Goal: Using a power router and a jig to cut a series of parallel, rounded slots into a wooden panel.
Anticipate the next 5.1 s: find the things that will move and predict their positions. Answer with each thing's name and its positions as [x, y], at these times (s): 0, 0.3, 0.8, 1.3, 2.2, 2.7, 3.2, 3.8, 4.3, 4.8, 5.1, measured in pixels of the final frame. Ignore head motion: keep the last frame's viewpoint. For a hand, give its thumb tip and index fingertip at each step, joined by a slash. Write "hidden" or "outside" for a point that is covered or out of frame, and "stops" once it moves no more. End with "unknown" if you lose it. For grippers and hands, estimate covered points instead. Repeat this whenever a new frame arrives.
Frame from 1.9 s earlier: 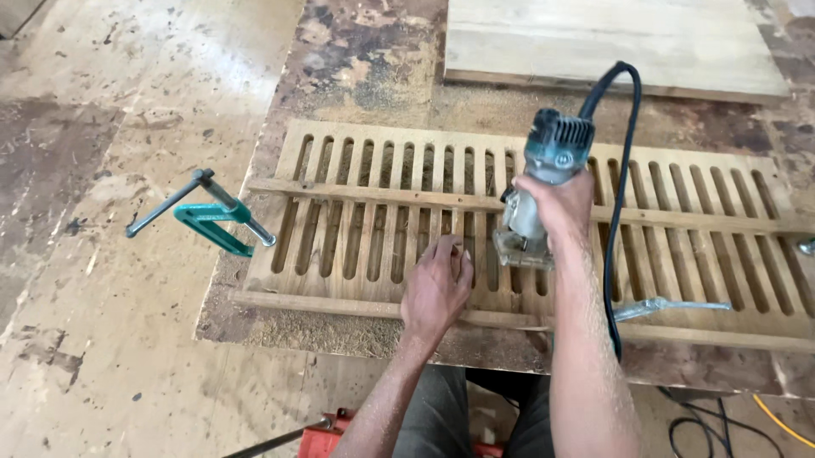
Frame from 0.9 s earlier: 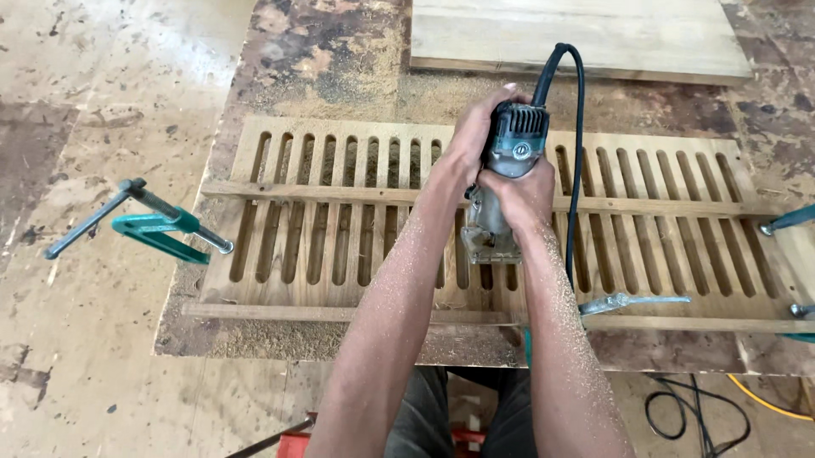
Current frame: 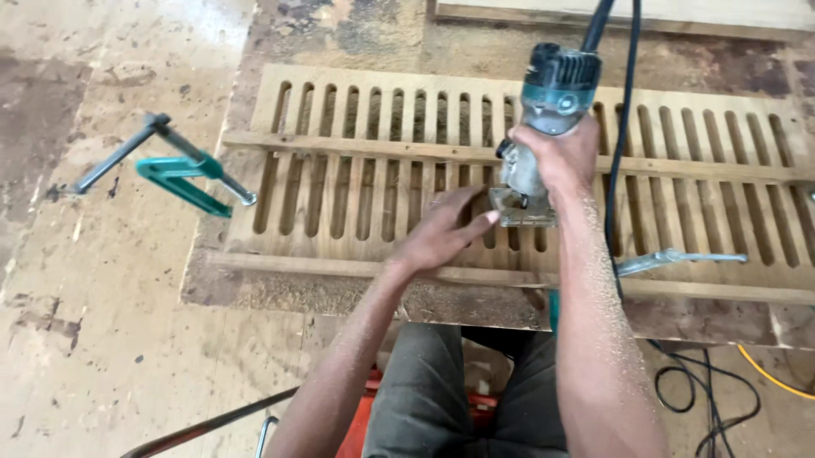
teal and black corded trim router: [548, 127] [543, 128] [549, 134] [561, 154] [557, 173] [559, 169] [560, 159] [555, 151] [551, 146] stops
left hand: [496, 222]/[487, 193] [510, 223]/[491, 189] [507, 227]/[491, 187] [501, 241]/[491, 191] [493, 245]/[489, 193] [493, 241]/[490, 194] [488, 233]/[487, 191] [486, 223]/[488, 182] [488, 217]/[486, 177] stops
right hand: [504, 129]/[531, 109] [508, 132]/[536, 115] [509, 136]/[542, 122] [509, 163]/[528, 154] [500, 173]/[527, 159] [503, 172]/[526, 154] [502, 162]/[536, 139] [508, 155]/[544, 133] [503, 152]/[531, 137] [502, 153]/[559, 128] [504, 154]/[568, 133]

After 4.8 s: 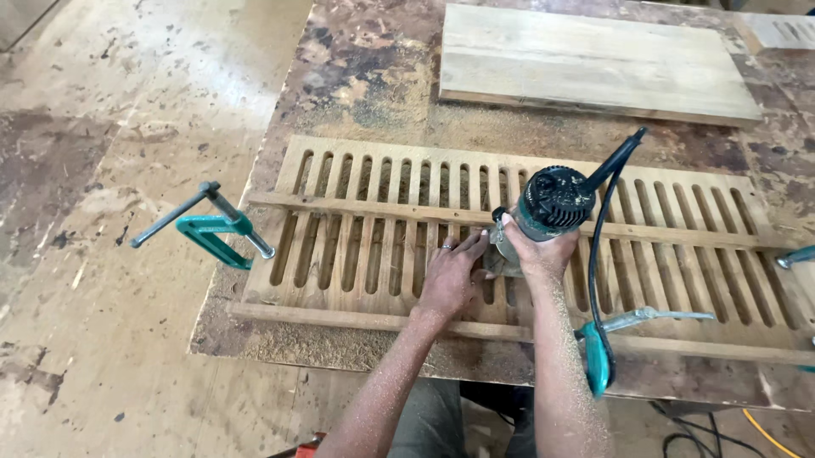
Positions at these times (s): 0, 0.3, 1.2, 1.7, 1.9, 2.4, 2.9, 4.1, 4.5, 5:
teal and black corded trim router: [542, 216] [541, 214] [545, 225] [548, 237] [549, 238] [549, 239] [551, 249] [546, 243] stops
left hand: [490, 275]/[489, 237] [494, 279]/[491, 239] [508, 291]/[496, 248] [509, 304]/[494, 259] [515, 313]/[493, 251] [512, 352]/[499, 248] [507, 345]/[499, 258] [519, 360]/[524, 336] [509, 342]/[511, 321] [484, 337]/[477, 317]
right hand: [500, 218]/[549, 198] [502, 220]/[558, 203] [508, 229]/[535, 214] [502, 239]/[554, 218] [500, 241]/[554, 217] [495, 247]/[549, 221] [501, 251]/[560, 235] [498, 245]/[548, 226] [494, 245]/[544, 225] [490, 250]/[543, 229]

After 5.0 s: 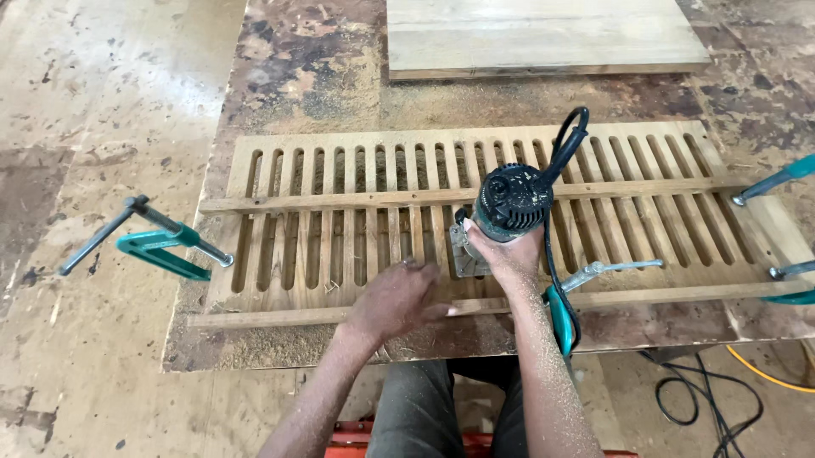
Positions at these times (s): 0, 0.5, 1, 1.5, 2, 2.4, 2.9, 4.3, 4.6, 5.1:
teal and black corded trim router: [507, 212] [510, 221] [513, 232] [515, 236] [519, 240] [517, 242] [516, 241] [512, 204] [508, 198] [505, 191]
left hand: [451, 315]/[443, 296] [477, 327]/[457, 236] [472, 322]/[453, 233] [473, 320]/[457, 234] [472, 320]/[459, 238] [476, 321]/[462, 241] [474, 321]/[456, 241] [476, 321]/[444, 236] stops
right hand: [449, 227]/[500, 199] [447, 233]/[489, 207] [466, 243]/[480, 224] [467, 248]/[481, 226] [471, 252]/[486, 232] [458, 268]/[476, 236] [456, 266]/[475, 236] [460, 231]/[484, 202] [454, 221]/[486, 194] [455, 217]/[478, 191]

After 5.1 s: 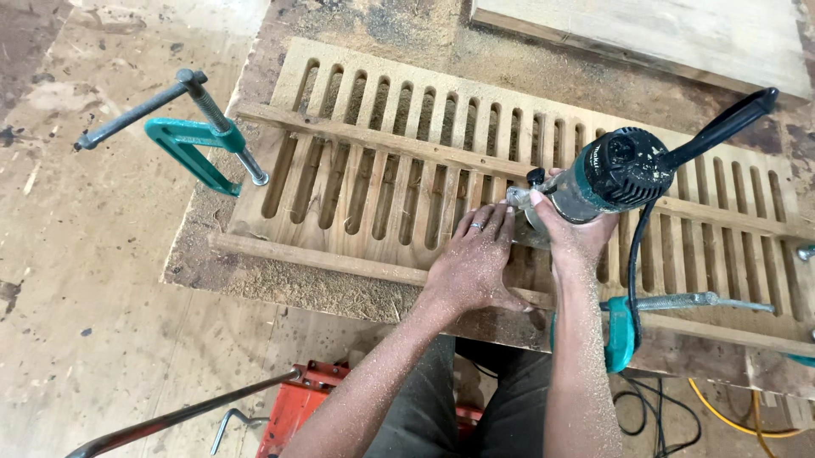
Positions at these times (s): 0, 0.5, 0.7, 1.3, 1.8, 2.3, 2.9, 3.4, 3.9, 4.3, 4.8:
teal and black corded trim router: [602, 182] [602, 173] [600, 171] [597, 171] [596, 173] [596, 196] [592, 227] [589, 219] [590, 214] [588, 220] [599, 236]
left hand: [528, 314]/[510, 215] [528, 313]/[512, 215] [526, 311]/[510, 214] [533, 315]/[516, 209] [532, 316]/[522, 210] [527, 312]/[522, 224] [523, 330]/[519, 257] [547, 332]/[557, 296] [490, 303]/[471, 281] [513, 309]/[502, 240] [525, 321]/[521, 221]
right hand: [529, 196]/[567, 173] [534, 192]/[569, 169] [533, 188]/[568, 167] [526, 180]/[558, 163] [531, 179]/[590, 165] [532, 188]/[582, 177] [537, 232]/[574, 210] [541, 219]/[556, 212] [543, 215]/[575, 195] [540, 220]/[559, 214] [544, 235]/[566, 222]

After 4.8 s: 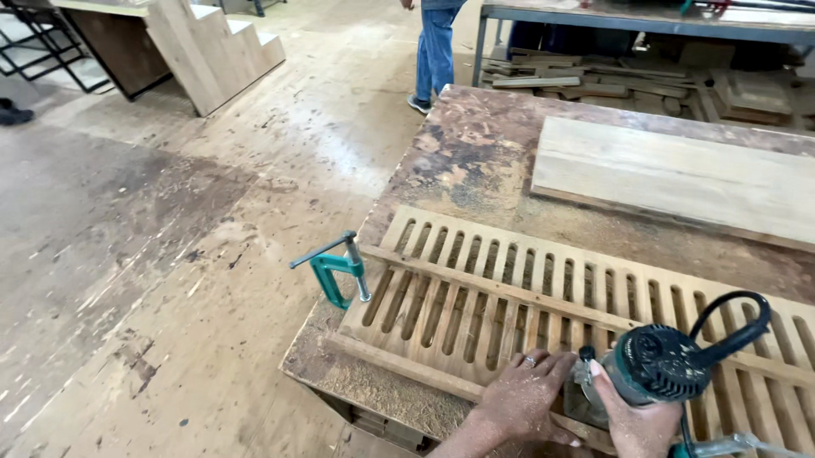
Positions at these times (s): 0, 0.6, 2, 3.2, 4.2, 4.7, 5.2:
teal and black corded trim router: [643, 371] [644, 378] [637, 349] [624, 329] [628, 319] stops
left hand: [576, 448]/[570, 351] [574, 444]/[571, 356] [564, 418]/[566, 356] [558, 385]/[564, 354] [561, 391]/[564, 360] [564, 399]/[568, 360] [556, 392]/[564, 358]
right hand: [591, 366]/[612, 356] [591, 368]/[613, 358] [592, 341]/[615, 340] [593, 313]/[615, 315] [591, 306]/[617, 312] [594, 305]/[630, 318] [592, 303]/[604, 309]

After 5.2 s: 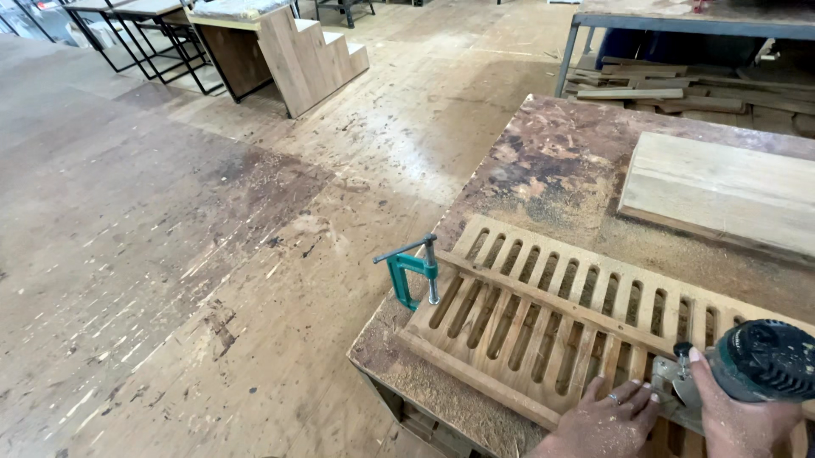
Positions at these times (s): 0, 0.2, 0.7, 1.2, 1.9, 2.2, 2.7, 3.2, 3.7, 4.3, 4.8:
teal and black corded trim router: [741, 369] [755, 377] [760, 404] [750, 359] [749, 346] [746, 341] [737, 339] outside outside [715, 423] [717, 431]
left hand: [641, 432]/[653, 397] outside/[661, 406] [666, 450]/[672, 388] [676, 429]/[672, 378] [682, 419]/[671, 373] [683, 416]/[672, 375] [684, 424]/[666, 388] outside unknown
right hand: [695, 341]/[710, 350] [701, 366]/[749, 379] [691, 388]/[748, 381] [703, 341]/[740, 342] [704, 331]/[747, 330] [702, 326]/[756, 326] [709, 316]/[772, 325] [769, 319]/[814, 318] outside [646, 379]/[706, 376] [659, 394]/[718, 385]

